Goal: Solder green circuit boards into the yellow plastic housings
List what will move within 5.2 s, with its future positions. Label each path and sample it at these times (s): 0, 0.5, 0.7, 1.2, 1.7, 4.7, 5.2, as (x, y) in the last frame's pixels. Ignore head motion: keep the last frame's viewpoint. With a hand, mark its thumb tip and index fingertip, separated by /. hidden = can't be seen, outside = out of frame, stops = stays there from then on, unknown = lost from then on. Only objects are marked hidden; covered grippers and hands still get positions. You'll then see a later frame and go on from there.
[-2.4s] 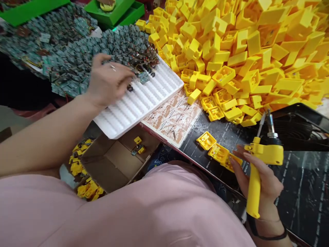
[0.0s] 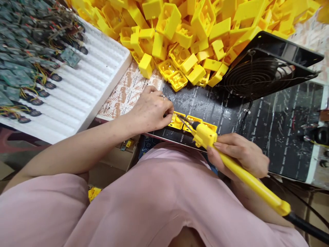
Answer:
yellow soldering gun: (217, 148) (222, 146) (229, 147) (228, 148) (216, 152) (227, 102) (252, 125)
left hand: (169, 112)/(167, 116) (169, 113)/(168, 112) (156, 99)/(158, 98) (165, 114)/(166, 118) (166, 117)/(164, 121) unknown
right hand: (205, 145)/(214, 152) (209, 144)/(219, 144) (214, 144)/(237, 131) (215, 145)/(227, 135) (201, 152)/(213, 156) (200, 106)/(199, 101) (241, 133)/(278, 103)

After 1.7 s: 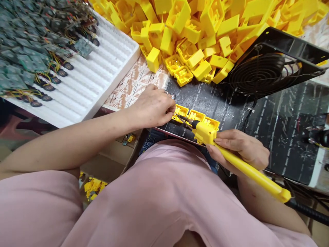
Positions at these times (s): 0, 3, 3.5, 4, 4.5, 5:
yellow soldering gun: (217, 144) (230, 96) (254, 116) (275, 122) (221, 127) (225, 126)
right hand: (202, 144)/(214, 148) (203, 101)/(203, 95) (243, 125)/(281, 95) (240, 117)/(255, 103) (209, 126)/(215, 132) (208, 125)/(217, 131)

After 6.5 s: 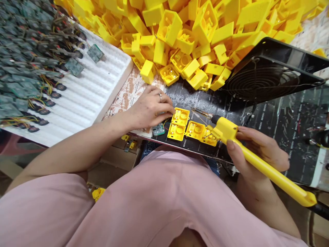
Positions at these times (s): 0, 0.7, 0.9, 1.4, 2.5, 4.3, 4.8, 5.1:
yellow soldering gun: (236, 143) (230, 146) (228, 147) (215, 149) (241, 140) (218, 108) (243, 122) (244, 125)
yellow plastic housing: (148, 71) (148, 71) (148, 71) (148, 71) (158, 86) (195, 118) stops
green circuit board with wires: (95, 53) (95, 53) (95, 53) (95, 53) (95, 53) (95, 53) (95, 53) (82, 42)
left hand: (172, 112)/(172, 114) (168, 112)/(168, 116) (170, 116)/(170, 118) (169, 116)/(169, 118) (152, 90)/(152, 84) (168, 113)/(166, 95) (93, 29)/(88, 43) outside/(83, 25)

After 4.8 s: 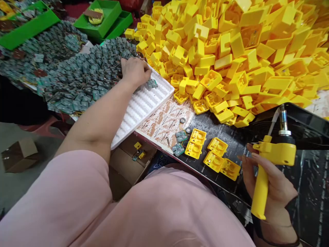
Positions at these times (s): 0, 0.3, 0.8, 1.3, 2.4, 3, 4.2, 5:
yellow soldering gun: (268, 163) (268, 166) (240, 140) hidden (268, 194) (260, 192) (278, 196) (271, 192)
green circuit board with wires: (151, 84) (149, 75) (196, 131) hidden hidden hidden (201, 140) hidden
left hand: (156, 68)/(145, 73) (152, 51)/(149, 64) (203, 135)/(201, 137) (205, 140)/(203, 143) (208, 142)/(203, 141) (207, 141)/(202, 141) (211, 136)/(209, 136) (208, 138)/(206, 139)
right hand: (241, 154)/(253, 148) (241, 158)/(249, 155) (226, 145)/(224, 137) unknown

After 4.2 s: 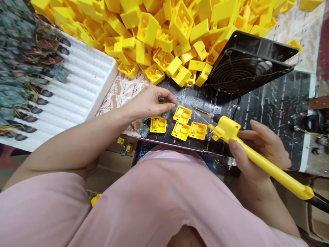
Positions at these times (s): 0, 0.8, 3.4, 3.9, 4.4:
yellow soldering gun: (236, 141) (231, 139) (227, 119) (228, 122) (225, 124)
green circuit board with wires: (167, 113) hidden (182, 119) (199, 117) (170, 116)
right hand: (223, 139)/(253, 120) (216, 140)/(233, 127) (194, 132)/(196, 131) (209, 124)/(203, 125) (208, 128)/(206, 123)

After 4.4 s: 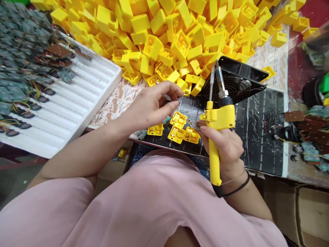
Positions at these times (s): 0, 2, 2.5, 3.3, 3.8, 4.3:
yellow soldering gun: (215, 128) (209, 161) (226, 161) (214, 167) (227, 166) (226, 142)
left hand: (182, 105)/(180, 99) (166, 127)/(165, 128) (166, 126)/(165, 128) (169, 130)/(165, 137) (169, 132)/(163, 137) (171, 133)/(172, 127)
right hand: (201, 133)/(198, 127) (202, 160)/(208, 166) (216, 161)/(219, 161) (206, 168)/(214, 172) (218, 168)/(220, 170) (205, 147)/(206, 138)

